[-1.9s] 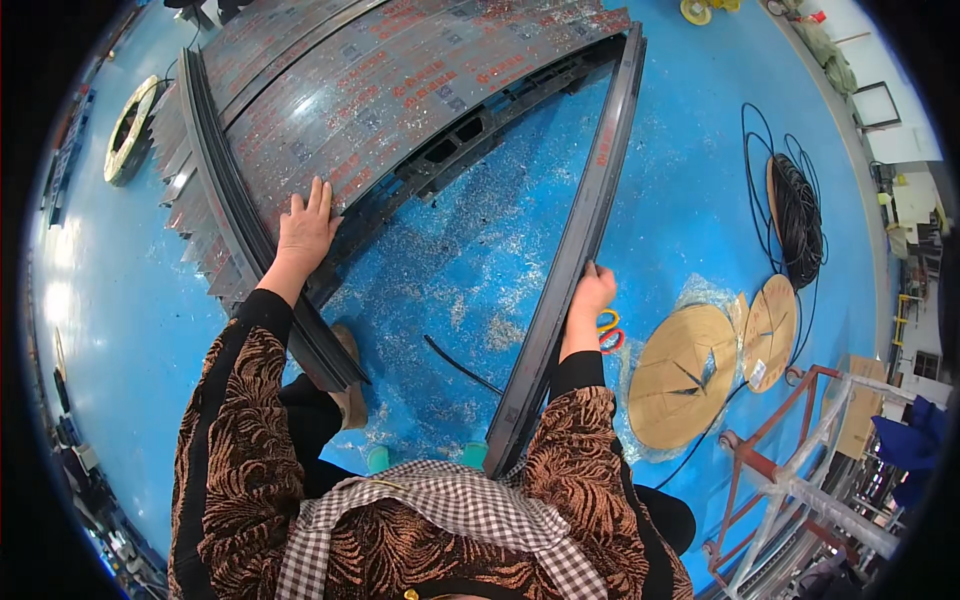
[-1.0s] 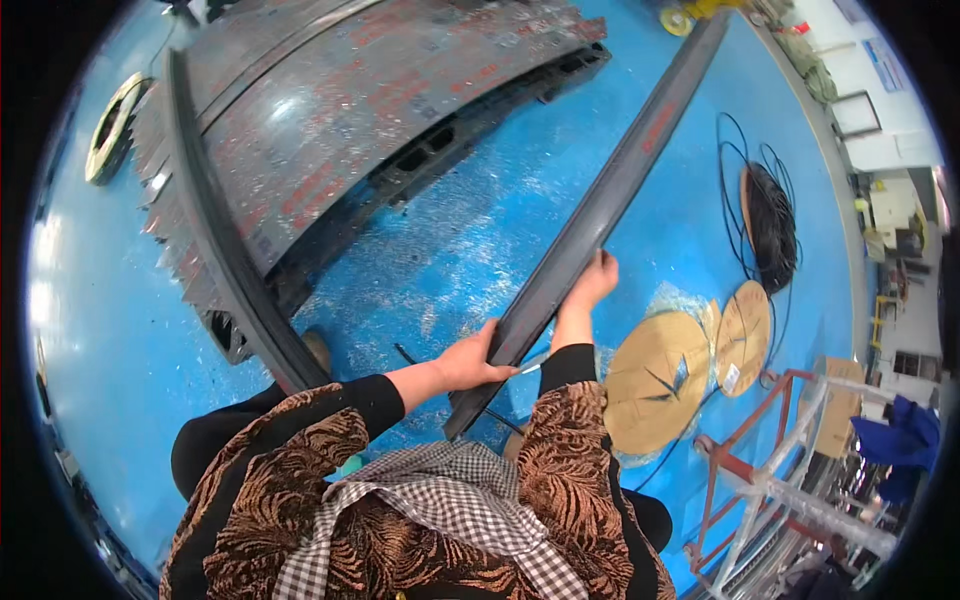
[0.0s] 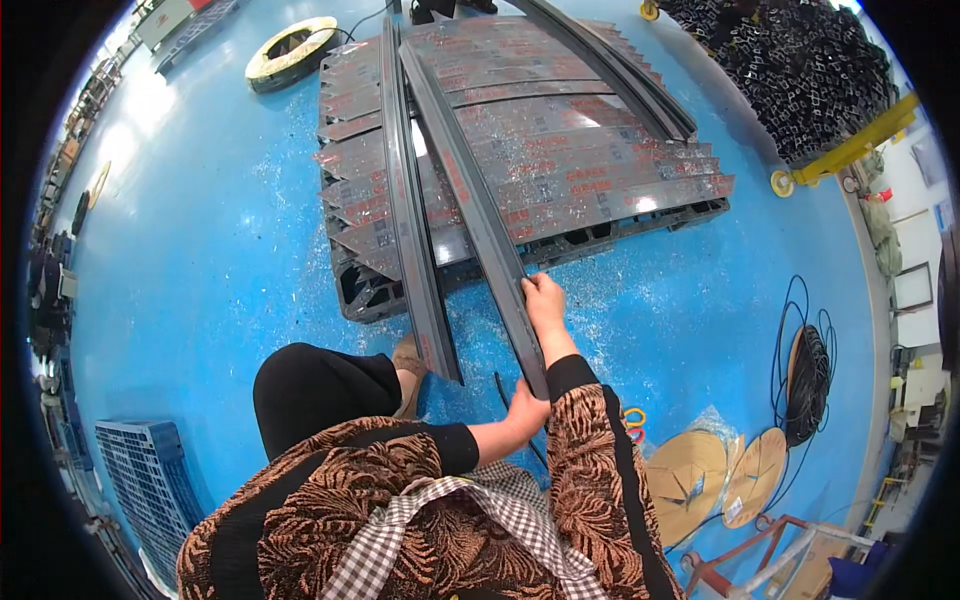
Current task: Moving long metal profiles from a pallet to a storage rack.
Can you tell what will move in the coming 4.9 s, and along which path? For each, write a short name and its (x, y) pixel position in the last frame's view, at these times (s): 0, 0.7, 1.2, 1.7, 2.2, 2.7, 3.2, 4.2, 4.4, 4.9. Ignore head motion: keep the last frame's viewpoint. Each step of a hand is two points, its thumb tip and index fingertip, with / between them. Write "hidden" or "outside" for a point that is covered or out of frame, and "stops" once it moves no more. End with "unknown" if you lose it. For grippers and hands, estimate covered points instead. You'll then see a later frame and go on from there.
long dark gray metal profile: (477, 202) (484, 223) (481, 197) (481, 197) (481, 197) (481, 197) (481, 197) (485, 217) (498, 221) (534, 244)
black rubber seal strip: (502, 393) (502, 393) (502, 393) (684, 511) (644, 445) (605, 449) (570, 459) (601, 415) (582, 354) (582, 509)
left hand: (564, 395)/(538, 378) (525, 281)/(517, 286) (470, 329)/(460, 337) (662, 498)/(666, 490) (618, 513)/(617, 511) (581, 479)/(595, 471) (574, 455)/(584, 451) (525, 262)/(510, 268) (527, 280)/(518, 278) (548, 272)/(559, 273)
right hand: (525, 282)/(527, 282) (669, 515)/(670, 508) (545, 509)/(549, 507) (675, 515)/(679, 509) (656, 478)/(635, 476) (606, 474)/(592, 464) (559, 473)/(550, 457) (589, 424)/(588, 422) (564, 377)/(582, 374) (591, 459)/(637, 429)

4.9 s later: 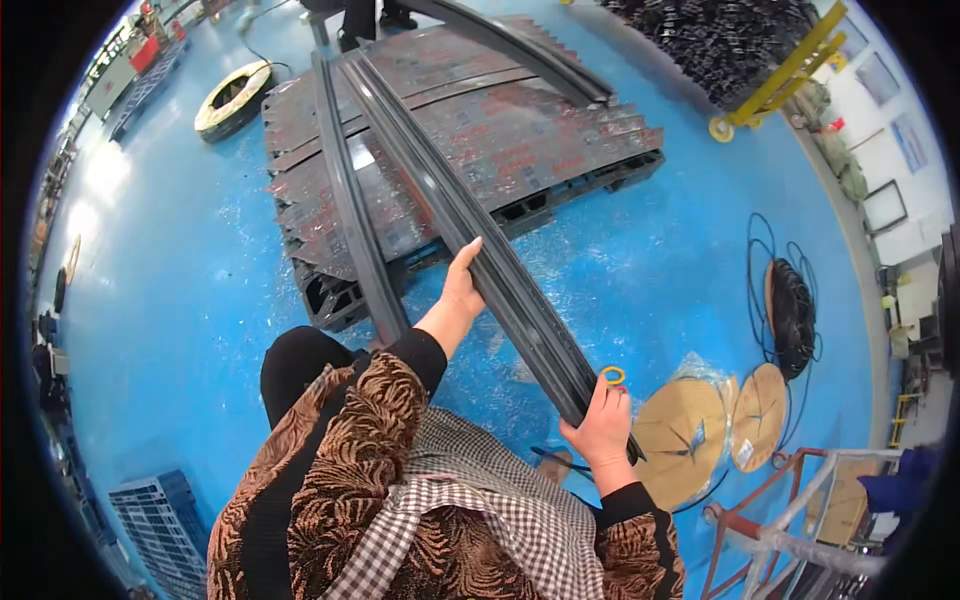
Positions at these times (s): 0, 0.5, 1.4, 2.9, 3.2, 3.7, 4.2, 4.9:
long dark gray metal profile: (458, 217) (655, 93) (526, 237) (419, 196) (428, 213) (426, 212) (432, 220) (435, 223)
black rubber seal strip: (558, 457) (646, 469) (610, 471) (599, 483) (577, 491) (549, 465) (531, 409) (522, 398)
left hand: (477, 241)/(489, 241) (667, 145)/(659, 99) (522, 249)/(549, 232) (488, 278)/(500, 281) (483, 286)/(495, 292) stops
right hand: (563, 413)/(600, 372) (704, 420)/(717, 411) (679, 458)/(688, 452) (643, 448)/(630, 441) (617, 468)/(606, 456) (570, 457)/(570, 441) (537, 425)/(531, 423) (529, 412)/(531, 407)

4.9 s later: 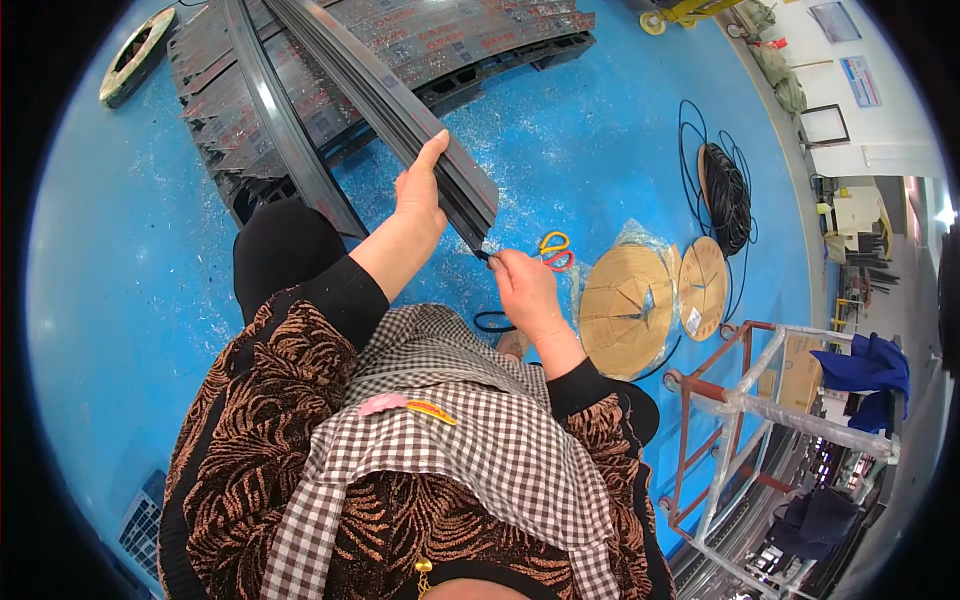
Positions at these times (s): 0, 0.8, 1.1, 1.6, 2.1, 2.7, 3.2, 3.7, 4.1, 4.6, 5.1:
long dark gray metal profile: (375, 90) (374, 86) (376, 90) (375, 86) (366, 80) (366, 85) (351, 67) (363, 74) (380, 89) (387, 98) (392, 100)
black rubber seal strip: (483, 256) (481, 251) (493, 264) (478, 246) (495, 265) (485, 253) (490, 253) (496, 263) (494, 263) (498, 276) (490, 265)
right hand: (495, 266)/(495, 263) (492, 264)/(483, 275) (506, 275)/(494, 286) (484, 255)/(480, 264) (509, 279)/(500, 289) (498, 263)/(489, 272) (501, 265)/(492, 277) (513, 282)/(505, 295) (506, 275)/(497, 289) (515, 290)/(507, 302) (508, 283)/(499, 294)

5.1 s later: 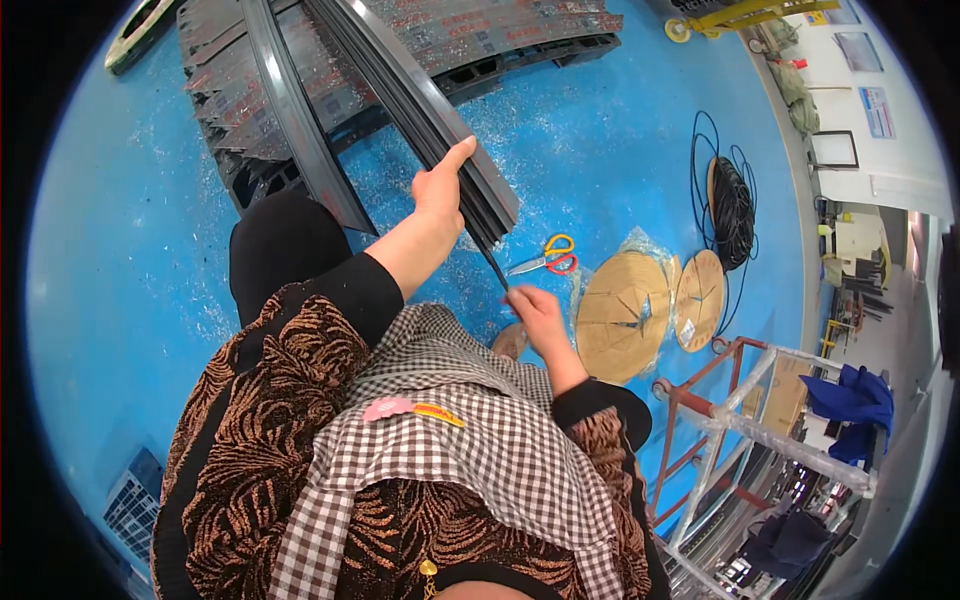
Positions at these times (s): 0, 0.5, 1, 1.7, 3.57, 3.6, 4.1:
long dark gray metal profile: (410, 90) (410, 93) (374, 58) (371, 50) (372, 82) (380, 80) (391, 96)
black rubber seal strip: (497, 270) (495, 260) (494, 256) (500, 261) (512, 259) stops
left hand: (468, 147)/(455, 166) (467, 149)/(456, 167) (471, 154)/(460, 168) (479, 155)/(465, 170) (428, 166)/(427, 170) stops
right hand: (514, 290)/(504, 300) (503, 270)/(495, 280) (507, 272)/(499, 283) (515, 278)/(506, 288) (528, 246)/(517, 250) (536, 253)/(528, 256) (547, 266)/(552, 250)

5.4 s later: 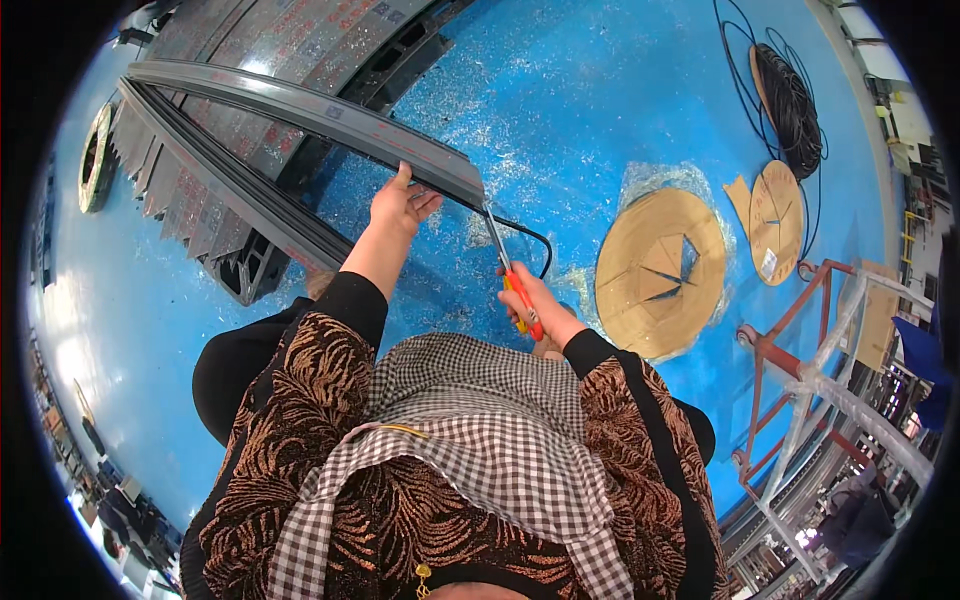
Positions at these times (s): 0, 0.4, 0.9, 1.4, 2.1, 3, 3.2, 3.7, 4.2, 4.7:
long dark gray metal profile: (307, 111) (310, 111) (290, 113) (250, 109) (230, 115) (279, 89) (278, 83) (325, 203) (381, 166) hidden
long dark gray metal profile: (218, 180) (218, 180) (218, 180) (219, 158) (226, 141) (272, 131) (249, 150) (289, 264) (330, 227) hidden
scissors with red and yellow handles: (510, 276) (511, 277) (476, 296) (476, 296) (476, 296) (476, 296) (476, 296) hidden hidden hidden
left hand: (402, 162)/(417, 173) (402, 164)/(414, 174) (385, 182)/(378, 184) (285, 219)/(311, 212) (350, 218)/(381, 217) (270, 137)/(293, 109) (224, 158)/(242, 116) (150, 256)/(169, 214) (157, 200)/(194, 132) unknown
right hand: (503, 296)/(499, 277) (505, 295)/(501, 279) (523, 237)/(530, 229) (375, 190)/(386, 154) (367, 210)/(373, 149) (548, 256)/(539, 180) (567, 306)/(584, 233) (519, 285)/(537, 223) (617, 326)/(649, 264) (850, 533)/(890, 479)

